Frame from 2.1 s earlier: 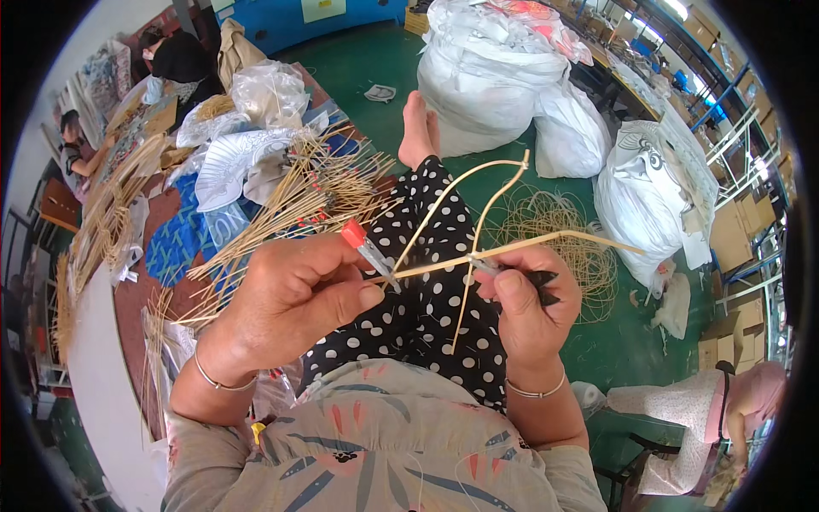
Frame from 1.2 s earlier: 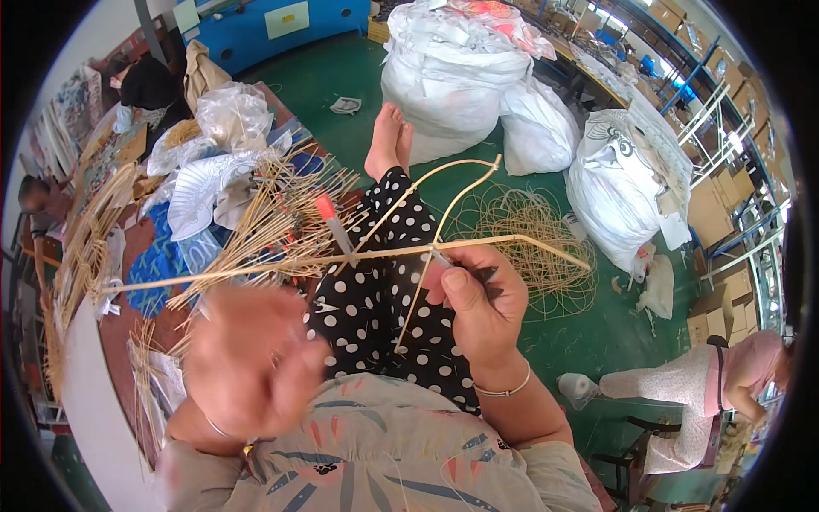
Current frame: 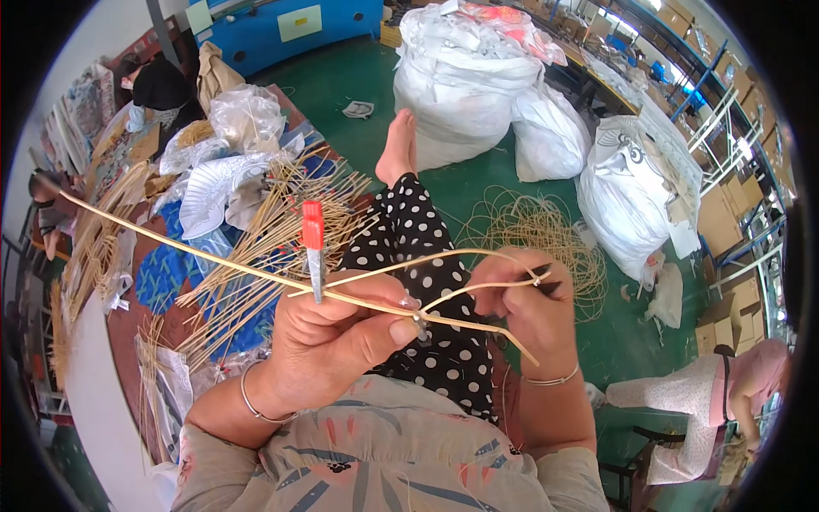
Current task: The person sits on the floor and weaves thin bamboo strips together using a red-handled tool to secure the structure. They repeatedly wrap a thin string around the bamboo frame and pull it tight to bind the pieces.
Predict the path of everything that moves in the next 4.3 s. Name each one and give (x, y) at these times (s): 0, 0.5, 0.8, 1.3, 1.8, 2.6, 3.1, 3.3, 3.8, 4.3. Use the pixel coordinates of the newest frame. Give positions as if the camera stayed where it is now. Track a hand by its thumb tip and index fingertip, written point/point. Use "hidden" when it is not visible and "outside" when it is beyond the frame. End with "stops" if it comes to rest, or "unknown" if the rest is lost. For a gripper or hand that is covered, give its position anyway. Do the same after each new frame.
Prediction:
bamboo strip frame: (390, 308) (395, 316) (408, 395) (410, 379) (412, 361) (409, 343) (411, 342) (398, 346) (414, 331) (405, 347)
red-handled metal clip: (314, 243) (316, 252) (346, 347) (338, 312) (329, 273) (316, 255) (308, 263) (279, 294) (351, 346) (363, 283)
black thread snips: (543, 283) (520, 307) (540, 329) (564, 469) (507, 314) (483, 311) (487, 305) (490, 328) (497, 390) (563, 384)
thin white string: (504, 397) (506, 396) (491, 401) (467, 408) (443, 415) (435, 411) (436, 407) (427, 417) (436, 400) (421, 426)
left hand: (404, 338)/(408, 308) (412, 342)/(416, 313) (423, 427)/(434, 406) (413, 506)/(436, 476) (422, 391)/(438, 357) (419, 368)/(427, 336) (419, 364)/(428, 332) (413, 367)/(424, 329) (416, 340)/(434, 317) (416, 366)/(428, 339)
right hand: (501, 298)/(499, 282) (491, 344)/(480, 317) (492, 364)/(479, 358) outside/(494, 510) (458, 320)/(465, 318) (453, 344)/(436, 301) (443, 322)/(430, 330) (418, 341)/(401, 338) (436, 365)/(448, 340) (512, 404)/(508, 334)

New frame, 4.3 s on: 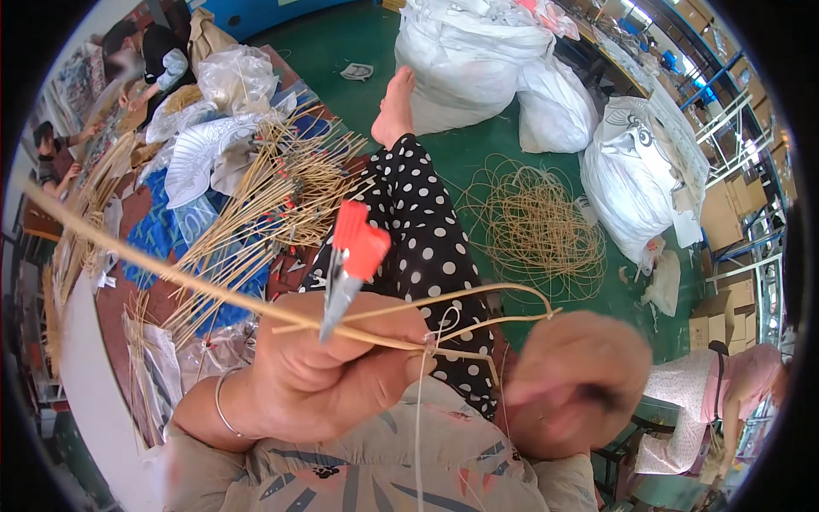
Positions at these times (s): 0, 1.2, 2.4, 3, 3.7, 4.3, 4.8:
bamboo strip frame: (403, 343) (411, 347) (405, 373) (398, 365) (396, 353) (348, 330) (98, 272)
red-handled metal clip: (351, 260) (341, 247) (250, 297) (244, 367) (264, 416) (192, 380) (35, 320)
black thread snips: (592, 396) (498, 316) (504, 357) (487, 312) (466, 383) (468, 374) (620, 457)
thin white string: (418, 422) (435, 431) (423, 447) (428, 443) (424, 436) (381, 427) (428, 441)
left hand: (416, 365)/(433, 334) (422, 374)/(435, 348) (417, 394)/(421, 356) (419, 377)/(424, 349) (418, 348)/(422, 331) (358, 335)/(372, 297) (126, 260)/(134, 233)
right hand: (528, 411)/(534, 332) (457, 352)/(440, 313) (446, 377)/(454, 370) (430, 330)/(415, 315) (472, 325)/(451, 347) (460, 368)/(442, 385) outside/(562, 503)

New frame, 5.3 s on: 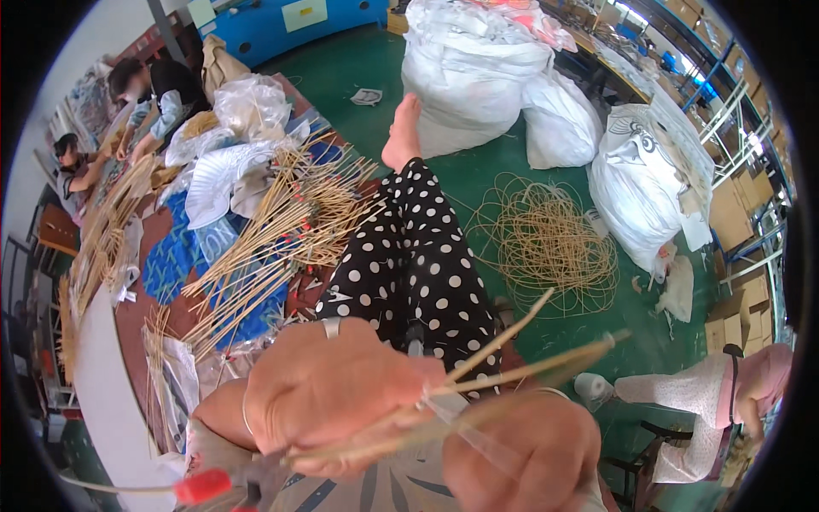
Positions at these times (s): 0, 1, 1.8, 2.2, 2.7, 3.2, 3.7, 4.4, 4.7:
bamboo strip frame: (403, 416) (401, 367) (381, 302) (378, 298) (387, 297) (384, 299) (392, 281) (429, 296) (420, 286)
red-handled metal clip: (230, 488) (250, 448) (342, 304) (296, 251) (322, 246) (302, 257) (350, 242) (403, 255) (386, 251)
grey metal clip: hidden hidden hidden (403, 314) (413, 316) (407, 312) (432, 308) (469, 301) (447, 292)
black thread snips: hidden hidden (439, 318) (484, 324) (439, 306) (446, 297) (448, 292) (497, 300) (614, 298)
thin white string: (467, 433) (471, 406) (412, 396) (412, 400) (423, 410) (394, 403) (508, 441) (504, 427) (502, 422)
left hand: (402, 416)/(413, 365) (401, 361)/(406, 349) (398, 310)/(405, 295) (401, 337)/(405, 282) (414, 341)/(417, 281) (405, 333)/(408, 284) (410, 308)/(415, 270) (389, 311)/(384, 305) (382, 308)/(374, 310)
right hand: outside/(479, 463) (524, 501)/(493, 481) (408, 305)/(417, 295) (461, 336)/(480, 295) (440, 313)/(446, 288) (441, 313)/(452, 277) (431, 305)/(440, 280) (473, 314)/(485, 293) (549, 321)/(570, 282)

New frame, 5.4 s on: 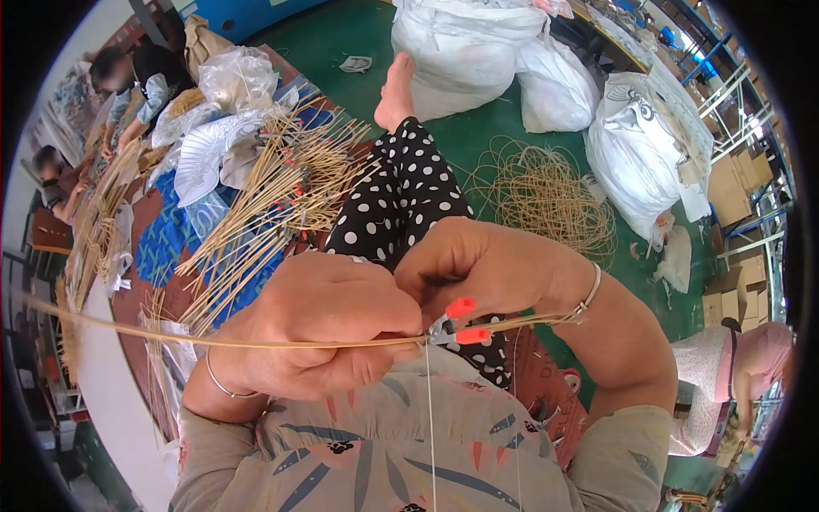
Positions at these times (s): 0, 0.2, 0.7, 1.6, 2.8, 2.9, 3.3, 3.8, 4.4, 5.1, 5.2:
bamboo strip frame: (429, 338) (426, 333) (422, 285) (363, 403) (430, 348) (422, 332) (431, 204) (539, 364) (422, 201) (438, 260) (427, 208)
red-handled metal clip: (456, 325) (451, 311) (421, 269) hidden (461, 328) (450, 309) (419, 183) (482, 450) (402, 192) (420, 270) (407, 203)
grey metal clip: (462, 230) (465, 227) (474, 218) hidden hidden hidden hidden (578, 249) hidden hidden hidden
black thread snips: (557, 285) (532, 296) (472, 320) hidden hidden hidden (496, 302) (551, 441) (488, 378) (459, 265) (455, 252)
thin white string: (430, 416) (430, 416) (424, 389) (440, 460) (430, 422) (423, 416) (425, 243) (426, 290) (426, 340) (445, 372) (434, 347)
left hand: (420, 353)/(414, 334) (404, 343)/(408, 324) (398, 308)/(402, 293) (388, 377)/(392, 360) (403, 351)/(407, 342) (393, 341)/(397, 331) (398, 236)/(400, 238) (427, 400)/(435, 398) (384, 236)/(390, 242) (406, 301)/(400, 297) (407, 247)/(407, 243)
right hand: (421, 331)/(411, 329) (428, 281)/(417, 275) (408, 329)/(412, 304) (499, 388)/(506, 368) (406, 317)/(399, 317) (444, 246)/(438, 249) (441, 352)/(433, 334) (430, 311)/(435, 285) (404, 367)/(421, 353) (420, 293)/(431, 288) (419, 247)/(424, 243)

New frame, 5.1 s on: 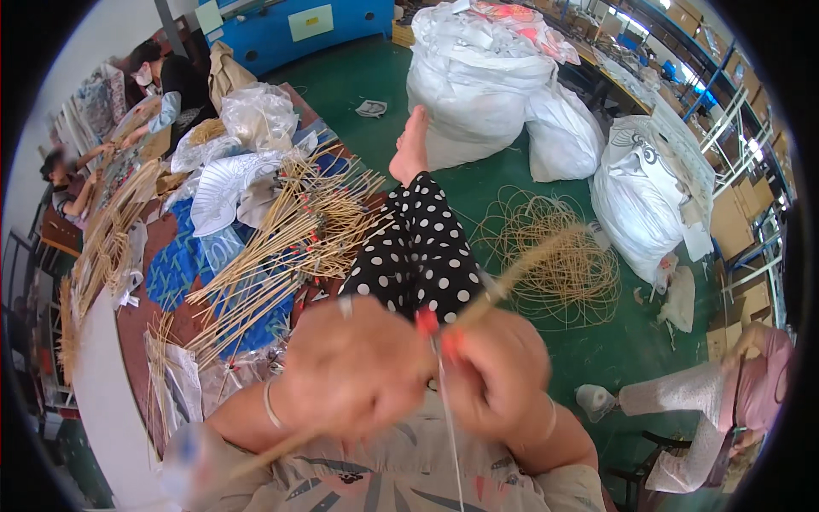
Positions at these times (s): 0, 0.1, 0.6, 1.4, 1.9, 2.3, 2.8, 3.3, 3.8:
bamboo strip frame: (454, 326) (475, 290) (446, 284) (533, 371) (521, 364) (584, 427) (473, 355) (82, 297) (93, 376)
red-handled metal clip: (438, 335) (427, 271) (394, 244) (419, 263) (406, 260) (381, 278) (389, 279) (207, 241) (270, 310)
grey metal clip: hidden hidden (493, 240) (509, 270) (510, 269) (519, 288) (501, 298) (416, 269) hidden
black thread snips: (471, 328) (468, 316) (452, 403) (467, 309) (543, 322) (552, 313) (533, 295) (450, 270) (308, 321)
thin white string: (452, 422) (443, 399) (419, 409) (446, 421) (538, 465) (538, 465) hidden hidden hidden
left hand: (423, 362)/(419, 358) (425, 310)/(426, 308) (406, 310)/(406, 294) (423, 326)/(431, 300) (408, 322)/(419, 306) (382, 342)/(405, 311) (379, 336)/(403, 326) (210, 287)/(235, 269) (271, 344)/(274, 349)
right hand: (435, 354)/(445, 350) (435, 310)/(440, 307) (426, 434)/(416, 415) (459, 328)/(487, 298) (512, 329)/(552, 293) (519, 320)/(554, 286) (508, 308)/(493, 300) (422, 292)/(414, 285) (291, 321)/(277, 289)

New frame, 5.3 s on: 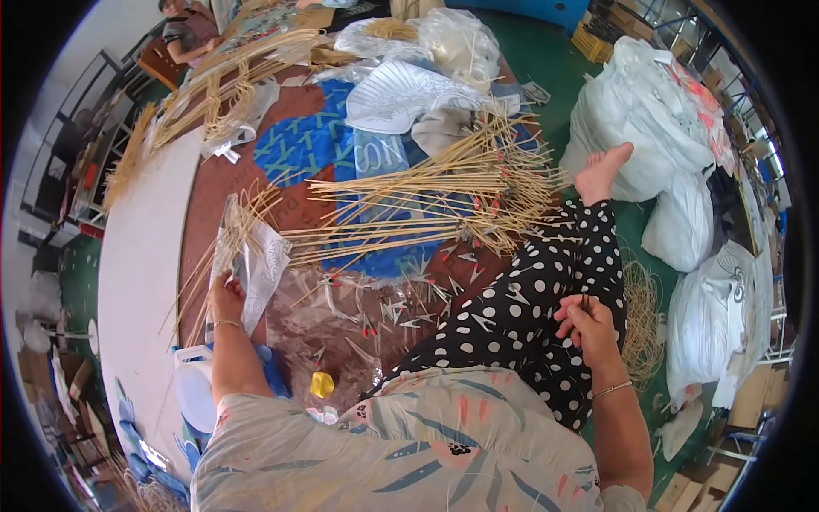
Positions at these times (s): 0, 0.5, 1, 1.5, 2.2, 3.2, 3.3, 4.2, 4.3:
bamboo strip frame: (228, 256) (231, 242) (244, 239) (244, 239) (244, 239) hidden hidden hidden hidden
bamboo strip frame: hidden hidden (446, 218) (449, 217) (495, 215) (655, 314) (657, 317) (671, 343) (673, 333)
black thread snips: (586, 307) (555, 323) (555, 345) (558, 335) (609, 321) (698, 364) (699, 365) (692, 376) (694, 377)
left hand: (220, 268)/(228, 268) (236, 248)/(245, 264) (440, 223)/(440, 222) (430, 208)/(428, 208) (451, 211)/(448, 208) (587, 362)/(600, 324) (613, 352)/(614, 305) (661, 343)/(652, 333) (657, 333)/(647, 328)
right hand: (571, 308)/(564, 305) (543, 324)/(536, 324) (542, 346)/(537, 342) (543, 341)/(539, 334) (597, 323)/(592, 311) (679, 359)/(674, 356) (682, 362)/(673, 361) (676, 370)/(670, 367) (677, 369)/(676, 363)

